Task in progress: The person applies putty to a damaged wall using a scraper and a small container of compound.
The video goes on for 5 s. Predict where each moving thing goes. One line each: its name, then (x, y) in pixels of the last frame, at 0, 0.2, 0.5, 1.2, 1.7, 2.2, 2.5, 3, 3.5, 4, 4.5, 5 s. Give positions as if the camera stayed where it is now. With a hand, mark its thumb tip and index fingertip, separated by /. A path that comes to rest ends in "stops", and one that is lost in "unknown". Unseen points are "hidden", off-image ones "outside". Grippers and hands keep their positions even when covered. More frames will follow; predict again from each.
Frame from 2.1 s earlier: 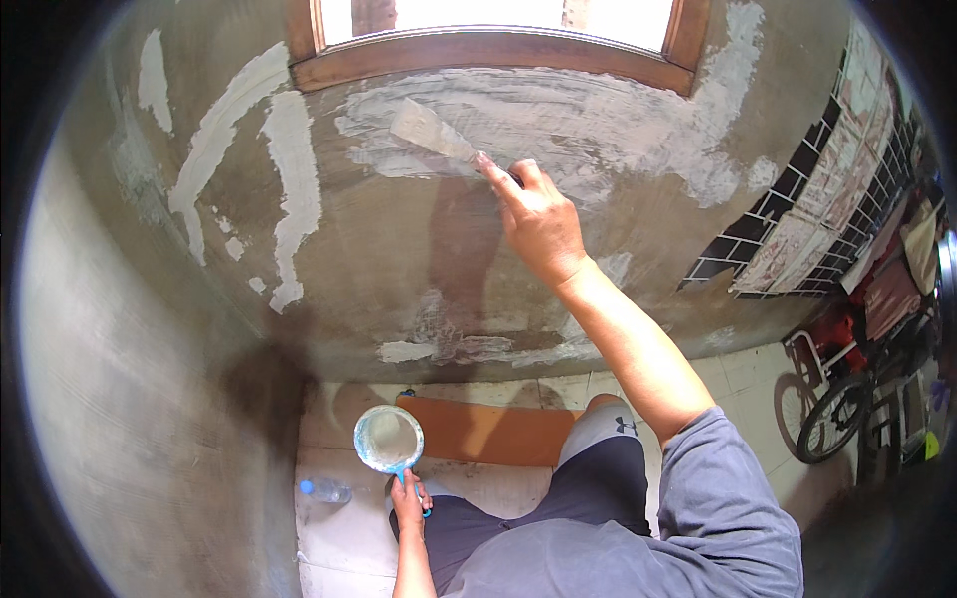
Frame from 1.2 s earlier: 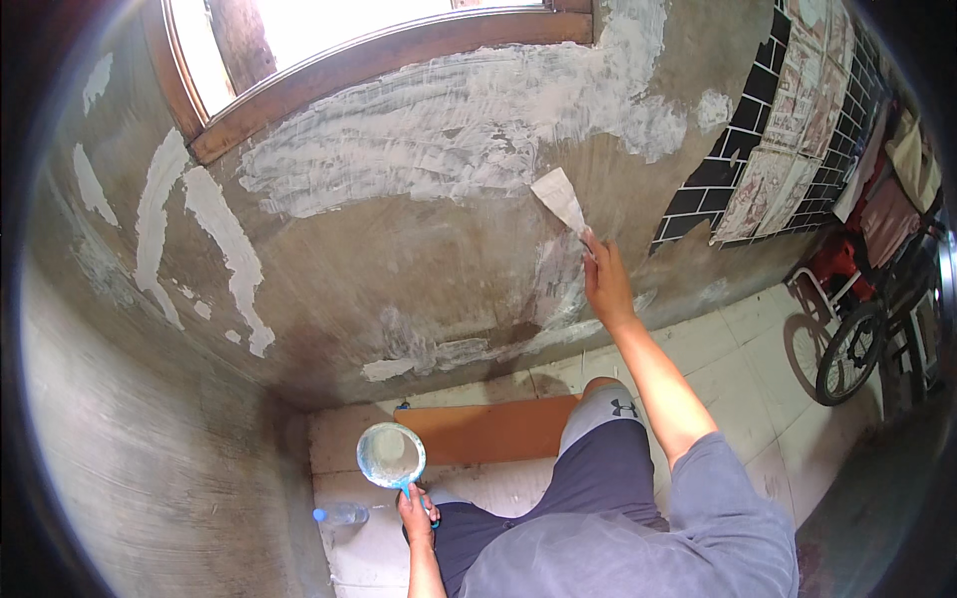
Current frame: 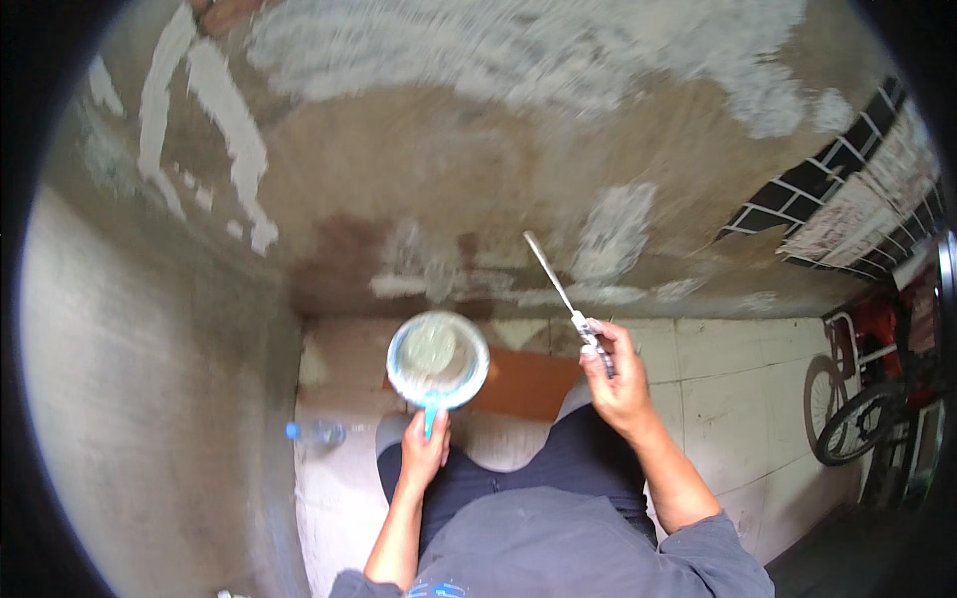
metal putty scraper: (567, 302) (517, 369) (493, 388) (489, 385) (520, 373) (494, 384) (480, 393) (494, 383) (601, 231) (590, 146) (594, 147) (561, 160)
blue-handled putty container: (437, 360) (460, 366) (475, 370) (484, 377) (492, 369) (483, 360) (479, 359) (468, 349) (398, 366) (371, 381) (382, 378) (384, 375)
left hand: (442, 414)/(443, 431) (460, 419)/(451, 436) (471, 426)/(458, 437) (477, 428)/(469, 431) (479, 420)/(469, 425) (484, 414)/(474, 421) (480, 413)/(470, 418) (471, 402)/(466, 416) (411, 406)/(422, 417) (389, 415)/(402, 423) (396, 413)/(407, 423) (399, 411)/(410, 421)
right hand: (583, 351)/(588, 326) (559, 395)/(557, 375) (509, 403)/(518, 401) (495, 389)/(498, 390) (541, 373)/(537, 381) (522, 409)/(519, 394) (503, 417)/(498, 398) (527, 411)/(510, 402) (605, 292)/(604, 260) (581, 197)/(596, 163) (575, 203)/(593, 173) (543, 205)/(562, 176)

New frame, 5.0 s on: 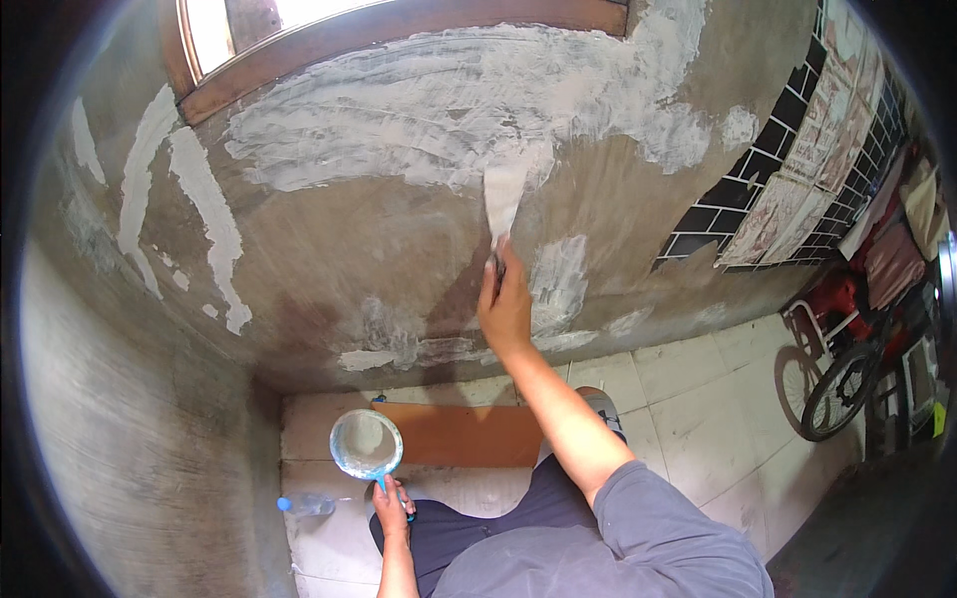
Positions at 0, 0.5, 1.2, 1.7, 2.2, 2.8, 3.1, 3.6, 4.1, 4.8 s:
metal putty scraper: (501, 229) (497, 239) (505, 194) (478, 198) (501, 201) (485, 251) (542, 204) (510, 227) (475, 260) (479, 210)
right hand: (490, 271)/(503, 243) (483, 279)/(500, 252) (475, 253)/(499, 223) (454, 250)/(476, 221) (471, 254)/(497, 223) (475, 292)/(497, 262) (506, 257)/(533, 229) (481, 281)/(504, 251) (475, 296)/(481, 269) (469, 271)/(482, 237)

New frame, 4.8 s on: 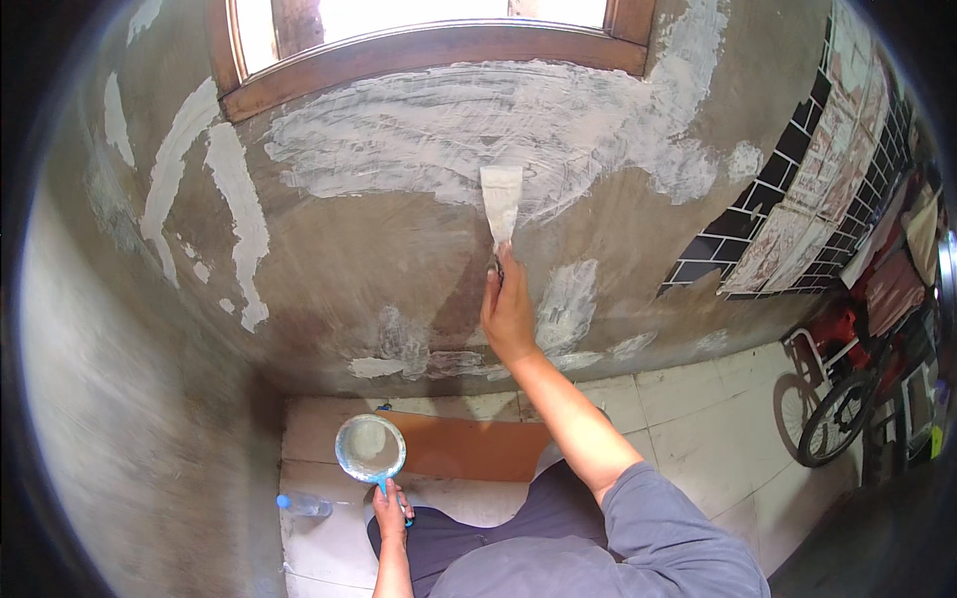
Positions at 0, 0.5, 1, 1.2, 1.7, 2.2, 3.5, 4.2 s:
metal putty scraper: (502, 229) (509, 234) (535, 264) (547, 276) (560, 275) (514, 346) (512, 440) (505, 438)
blue-handled putty container: (371, 448) (371, 447) (375, 444) (375, 446) (377, 447) (384, 445) (462, 435) (447, 436)
left hand: (387, 479)/(398, 489) (387, 479)/(398, 489) (390, 477)/(399, 487) (390, 478)/(400, 487) (391, 478)/(401, 489) (395, 478)/(403, 490) (459, 471)/(453, 487) (449, 473)/(445, 473)
right hand: (489, 286)/(504, 255) (498, 284)/(511, 256) (525, 303)/(536, 277) (535, 311)/(548, 285) (541, 315)/(556, 290) (504, 386)/(521, 359) (527, 457)/(526, 448) (519, 450)/(517, 439)

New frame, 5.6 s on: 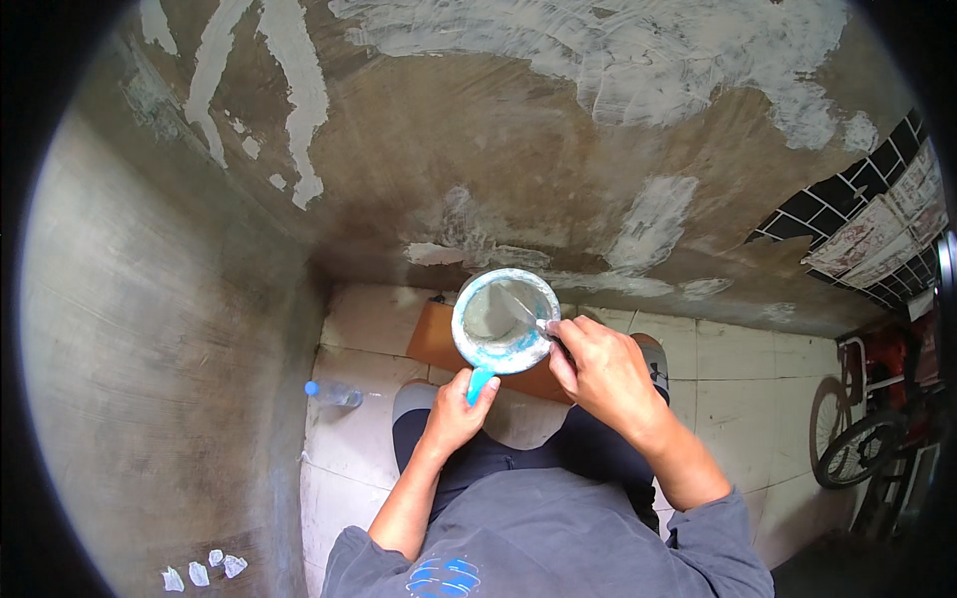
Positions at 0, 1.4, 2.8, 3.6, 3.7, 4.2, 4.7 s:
metal putty scraper: (535, 320) (510, 352) (531, 321) (413, 92) (415, 69) (421, 59) (414, 31)
blue-handled putty container: (505, 320) (511, 323) (437, 347) (400, 349) stops
left hand: (497, 381)/(479, 389) (500, 385)/(484, 390) (451, 389)/(453, 405) (425, 382)/(433, 392) (425, 382)/(433, 392) (422, 384)/(430, 393) (419, 388)/(427, 396)
right hand: (558, 351)/(559, 334) (533, 374)/(530, 353) (554, 360)/(554, 343) (444, 112)/(449, 123) (442, 90)/(448, 103) (455, 82)/(464, 94) (447, 53)/(457, 74)

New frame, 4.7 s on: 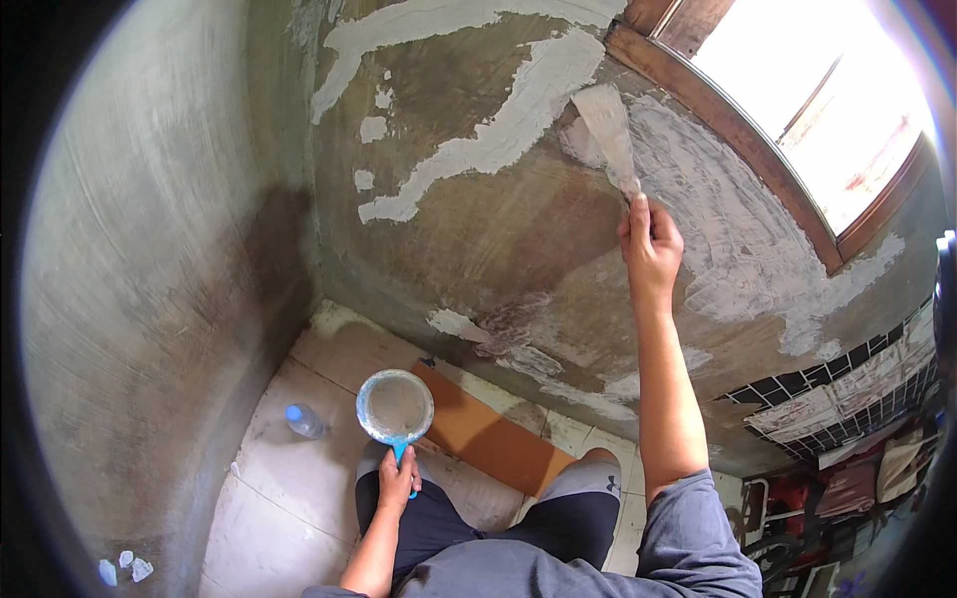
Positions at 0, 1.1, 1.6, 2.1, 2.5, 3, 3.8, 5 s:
metal putty scraper: (621, 161) (650, 223) (627, 240) (643, 257) (600, 149) (605, 136) (609, 230) (628, 145)
right hand: (639, 203)/(626, 218) (656, 249)/(645, 264) (635, 264)/(626, 280) (647, 280)/(637, 299) (616, 192)/(612, 210) (624, 185)/(624, 200) (623, 259)/(624, 273) (648, 192)/(650, 211)

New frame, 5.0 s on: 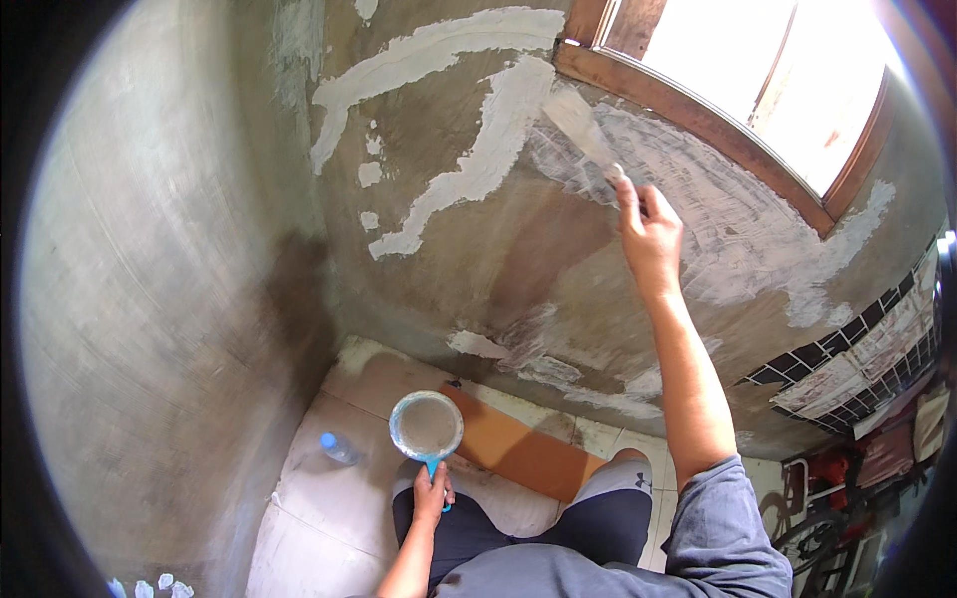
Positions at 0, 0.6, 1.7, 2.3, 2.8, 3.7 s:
metal putty scraper: (600, 152) (630, 245) (738, 286) (820, 357) (879, 294) (870, 177)
blue-handled putty container: (426, 426) (419, 426) (454, 365) (616, 423) (785, 348) (822, 312)
left hand: (441, 463)/(445, 473) (437, 463)/(442, 473) (461, 430)/(462, 444) (641, 527)/(627, 549) (822, 501)/(788, 550) (860, 434)/(840, 469)
right hand: (624, 194)/(631, 211) (643, 270)/(647, 279) (753, 305)/(755, 312) (835, 380)/(832, 392) (898, 340)/(887, 342) (888, 201)/(883, 205)

